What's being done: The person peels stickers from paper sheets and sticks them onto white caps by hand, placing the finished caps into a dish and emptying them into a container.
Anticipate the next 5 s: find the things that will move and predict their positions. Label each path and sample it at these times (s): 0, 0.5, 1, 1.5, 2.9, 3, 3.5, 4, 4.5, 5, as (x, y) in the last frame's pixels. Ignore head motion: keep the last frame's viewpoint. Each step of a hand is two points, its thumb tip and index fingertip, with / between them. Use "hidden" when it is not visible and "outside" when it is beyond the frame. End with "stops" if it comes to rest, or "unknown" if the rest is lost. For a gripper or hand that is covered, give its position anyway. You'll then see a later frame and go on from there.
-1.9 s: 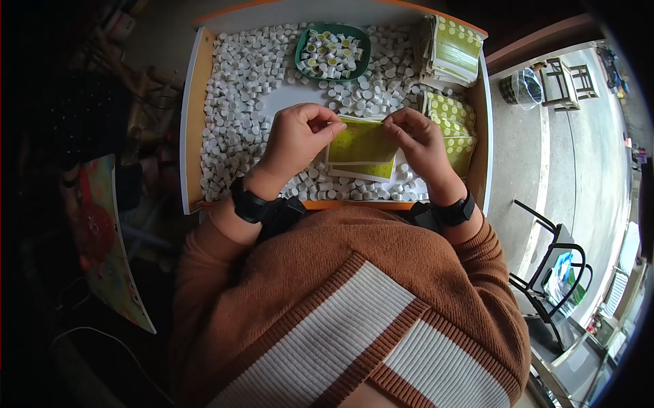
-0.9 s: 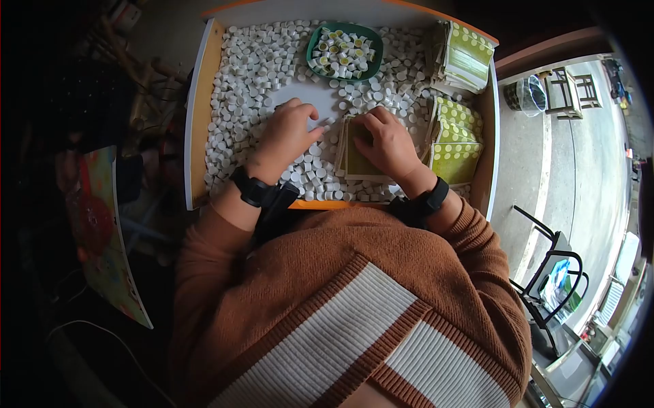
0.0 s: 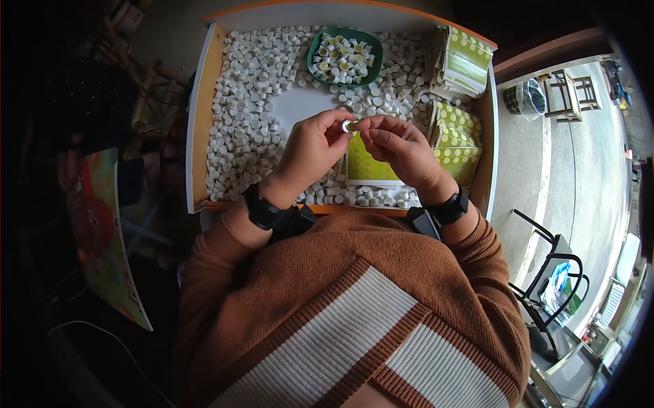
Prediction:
white cap: hidden hidden hidden hidden hidden hidden (327, 121) (355, 132) stops
left hand: (347, 135)/(353, 119) (345, 131)/(352, 114) (336, 122)/(329, 116) (351, 127)/(349, 126) (312, 110)/(313, 114) (324, 138)/(315, 134) (324, 129)/(322, 122) (356, 137)/(356, 128) (356, 139)/(357, 125) (357, 136)/(360, 121)
right hand: (375, 131)/(361, 127) (368, 135)/(356, 130) (369, 145)/(370, 129) (370, 137)/(374, 130) (376, 141)/(380, 129) (376, 139)/(379, 127) (383, 139)/(385, 126) (382, 139)/(384, 130) (382, 133)/(375, 133) (375, 136)/(364, 134)

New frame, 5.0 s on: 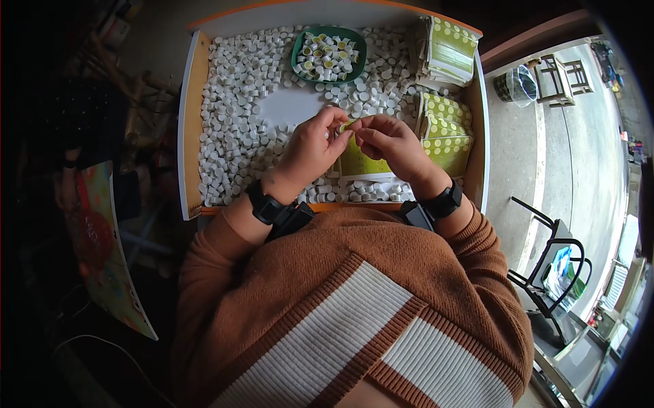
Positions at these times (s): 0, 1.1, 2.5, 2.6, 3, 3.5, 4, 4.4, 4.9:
green plastic dish: (329, 55) (332, 55) (221, 243) (194, 243) (167, 115) (329, 57) stops
green sticker sheet: (363, 159) (358, 151) (358, 153) (354, 155) (357, 151) (366, 148) (365, 149) (353, 150) (356, 151)
pile of stickered white caps: (327, 57) (329, 57) (236, 226) (236, 226) hidden hidden hidden hidden hidden
left hand: (343, 132)/(346, 118) (298, 62)/(293, 65) (192, 249)/(194, 254) (184, 257)/(184, 255) (150, 158)/(135, 135) (298, 66)/(289, 50) (343, 121)/(344, 111) (299, 109)/(295, 98) (338, 121)/(335, 113)
right hand: (361, 131)/(351, 130) (363, 139)/(364, 129) (362, 137)/(360, 131) (360, 140)/(358, 134) (371, 144)/(370, 135) (397, 147)/(397, 139) (381, 135)/(382, 122) (370, 130)/(371, 124) (377, 133)/(380, 128)

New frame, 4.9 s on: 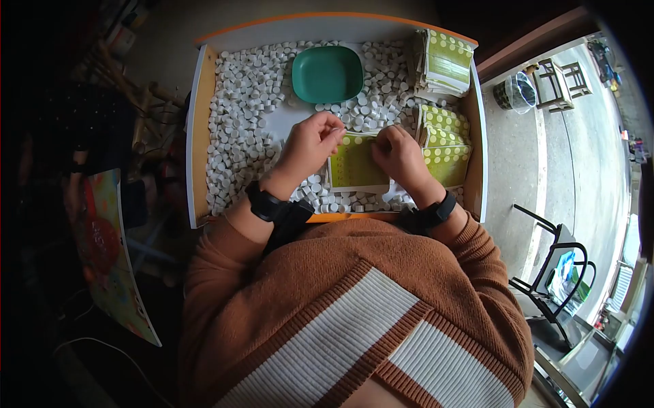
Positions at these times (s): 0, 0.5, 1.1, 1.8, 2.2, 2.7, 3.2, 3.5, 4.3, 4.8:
white cap: hidden hidden hidden hidden hidden hidden (295, 141) (334, 144) (353, 144) (352, 145)
left hand: (340, 134)/(337, 126) (353, 150)/(355, 143) (356, 149)/(359, 133) (349, 152)/(352, 135) (349, 152)/(352, 135) (345, 149)/(348, 135) (293, 139)/(288, 132) (339, 149)/(331, 139) (353, 149)/(356, 139) (351, 149)/(355, 139)
right hand: (377, 146)/(380, 140) (377, 141)/(381, 136) (373, 145)/(361, 143) (365, 148)/(357, 144) (365, 147)/(358, 143) (361, 151)/(355, 145) (379, 146)/(379, 137) (379, 148)/(380, 134) (379, 144)/(369, 146) (373, 148)/(358, 145)

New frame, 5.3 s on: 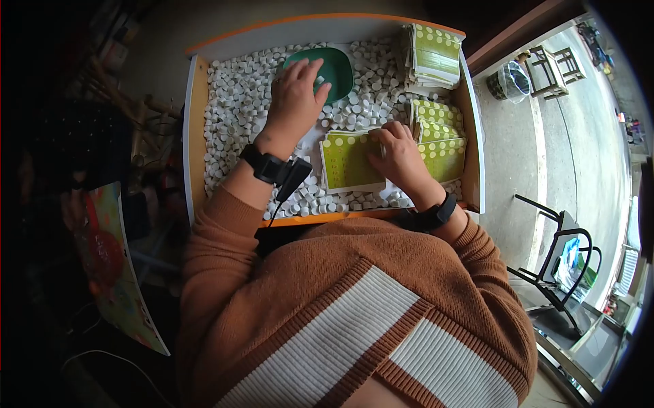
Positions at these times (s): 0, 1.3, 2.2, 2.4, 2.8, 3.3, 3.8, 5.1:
green sticker sheet: (352, 162) (356, 141) (350, 153) (351, 151) (349, 156) (350, 147) (349, 147) (357, 157)
left hand: (325, 84)/(323, 72) (353, 145)/(350, 136) (340, 144)/(346, 134) (342, 140)/(350, 126) (343, 143)/(348, 129) (332, 138)/(333, 123) (322, 132)/(321, 122) (329, 138)/(331, 143)
right hand: (374, 152)/(375, 133) (371, 146)/(371, 137) (365, 146)/(363, 139) (367, 142)/(367, 135) (368, 143)/(368, 137) (375, 139)/(375, 133) unknown

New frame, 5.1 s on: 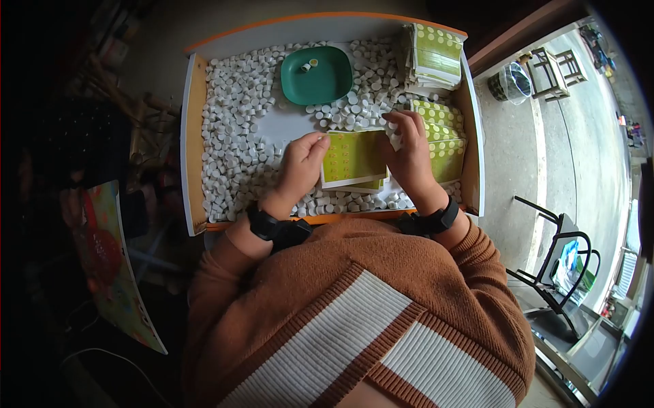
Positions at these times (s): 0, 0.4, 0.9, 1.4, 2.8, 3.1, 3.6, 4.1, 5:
green sticker sheet: (355, 158) (343, 162) (343, 166) (352, 170) (347, 167) (354, 166) (352, 174) stops
white cap: hidden hidden (287, 138) (333, 144) hidden hidden hidden hidden hidden
left hand: (326, 138)/(329, 144) (311, 139)/(306, 133) (288, 142)/(281, 133) (334, 151)/(333, 136) (323, 137)/(321, 142) (326, 140)/(332, 138) (336, 148)/(336, 134) (335, 150)/(336, 135) (334, 148)/(334, 130)
right hand: (385, 130)/(389, 117) (347, 156)/(349, 137) (341, 154)/(343, 143) (359, 143)/(351, 142) (352, 151)/(354, 142) (359, 142)/(360, 141) (353, 142)/(342, 142) (345, 142)/(343, 143) (346, 141)/(338, 142)

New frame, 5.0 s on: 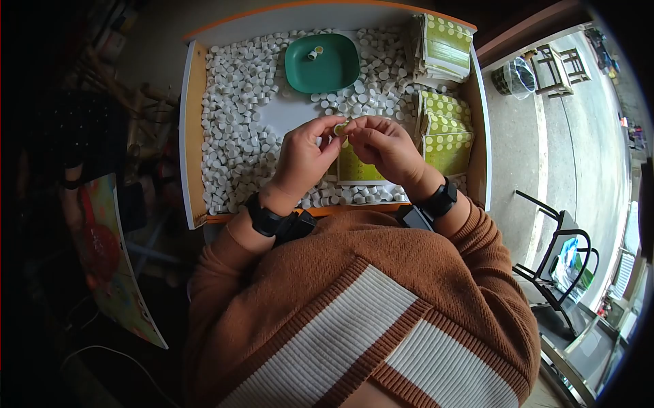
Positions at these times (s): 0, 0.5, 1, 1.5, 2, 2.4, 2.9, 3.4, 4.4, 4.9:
left hand: (342, 138)/(342, 119) (316, 118)/(316, 114) (303, 144)/(290, 137) (329, 135)/(332, 127) (342, 136)/(344, 120) (333, 128)/(336, 115) (287, 73)/(279, 59) (282, 139)/(276, 133) (345, 141)/(345, 128) (345, 140)/(348, 124)
right hand: (354, 131)/(347, 132) (356, 139)/(352, 131) (373, 148)/(373, 133) (372, 139)/(373, 133) (359, 132)/(344, 125) (356, 138)/(352, 129) (381, 143)/(384, 132) (382, 145)/(381, 132) (370, 134)/(360, 130) (362, 139)/(350, 132)

